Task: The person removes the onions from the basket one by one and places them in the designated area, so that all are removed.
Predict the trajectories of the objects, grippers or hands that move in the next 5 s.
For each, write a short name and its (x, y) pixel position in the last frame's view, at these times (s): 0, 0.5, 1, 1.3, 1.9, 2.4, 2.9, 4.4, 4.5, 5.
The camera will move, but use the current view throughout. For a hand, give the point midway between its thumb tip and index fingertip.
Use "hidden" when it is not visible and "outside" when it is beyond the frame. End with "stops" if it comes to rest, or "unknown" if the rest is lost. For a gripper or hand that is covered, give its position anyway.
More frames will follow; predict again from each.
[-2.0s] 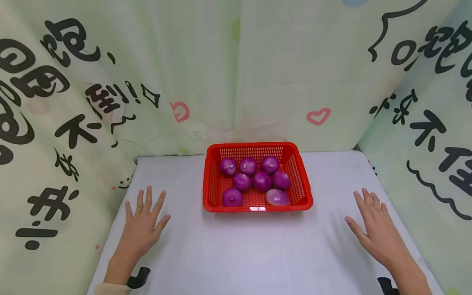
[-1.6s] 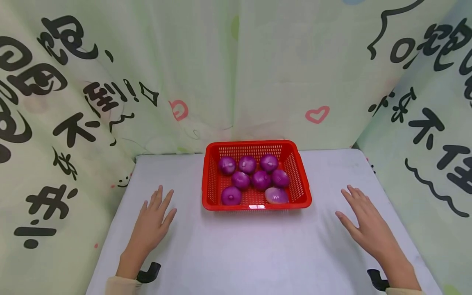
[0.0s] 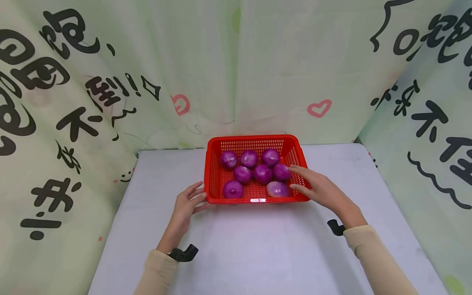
pale purple and white onion: (278, 189) (278, 189) (278, 188) (279, 189) (278, 188) (284, 181) (299, 167) (331, 163) (331, 165) (331, 169)
right hand: (294, 178) (284, 184) (278, 186) (277, 187) (277, 186) (284, 176) (301, 162) (335, 157) (335, 159) (332, 165)

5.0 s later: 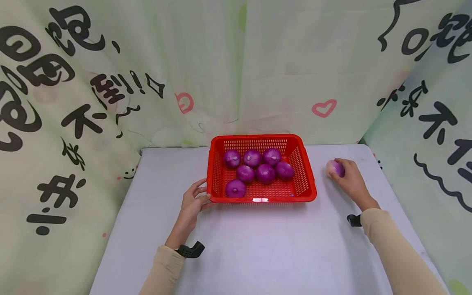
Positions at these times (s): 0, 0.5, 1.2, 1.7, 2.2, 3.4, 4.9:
right hand: (336, 166) (336, 169) (334, 167) (325, 159) (310, 156) (286, 169) (286, 168)

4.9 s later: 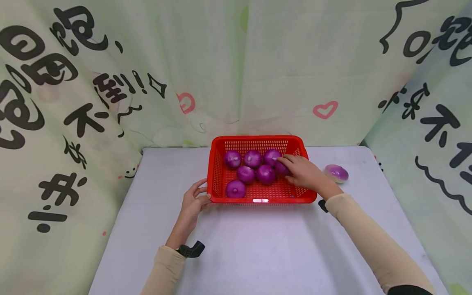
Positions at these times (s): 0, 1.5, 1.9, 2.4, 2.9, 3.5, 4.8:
purple onion: (283, 167) (321, 161) (334, 166) (352, 175) (356, 183) (355, 185) (352, 181)
right hand: (287, 169) (325, 162) (337, 167) (354, 174) (360, 182) (361, 184) (358, 178)

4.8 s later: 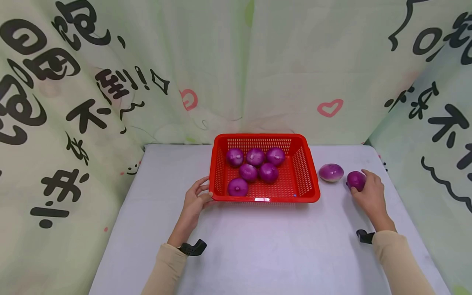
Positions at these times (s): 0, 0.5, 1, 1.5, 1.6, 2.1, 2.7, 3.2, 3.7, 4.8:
right hand: (362, 178) (352, 170) (334, 163) (313, 160) (307, 160) (288, 167) (284, 169) (277, 169) (274, 171) (274, 173)

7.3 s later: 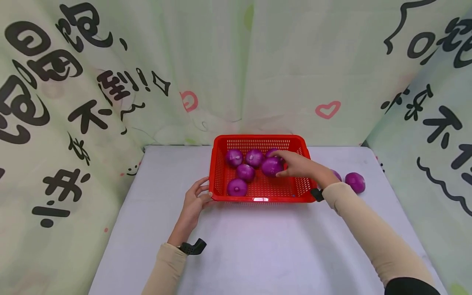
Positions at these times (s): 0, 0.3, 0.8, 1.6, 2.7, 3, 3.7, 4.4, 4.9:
purple onion: (272, 167) (277, 163) (291, 161) (316, 171) (351, 195) (353, 197) (353, 198) (348, 194) (339, 189)
right hand: (278, 166) (284, 163) (297, 161) (320, 170) (355, 191) (358, 192) (359, 194) (358, 193) (350, 189)

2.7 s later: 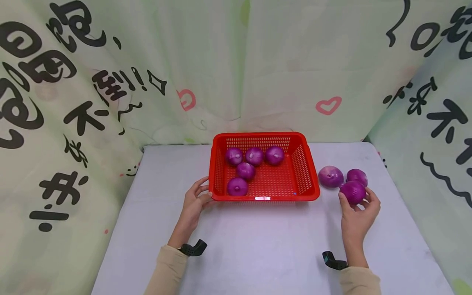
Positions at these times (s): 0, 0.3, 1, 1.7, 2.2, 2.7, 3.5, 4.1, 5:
purple onion: (353, 193) (355, 194) (355, 195) (350, 191) (340, 187) stops
right hand: (357, 188) (360, 189) (361, 191) (360, 190) (352, 187) (330, 179) (288, 177) (265, 177) (250, 185)

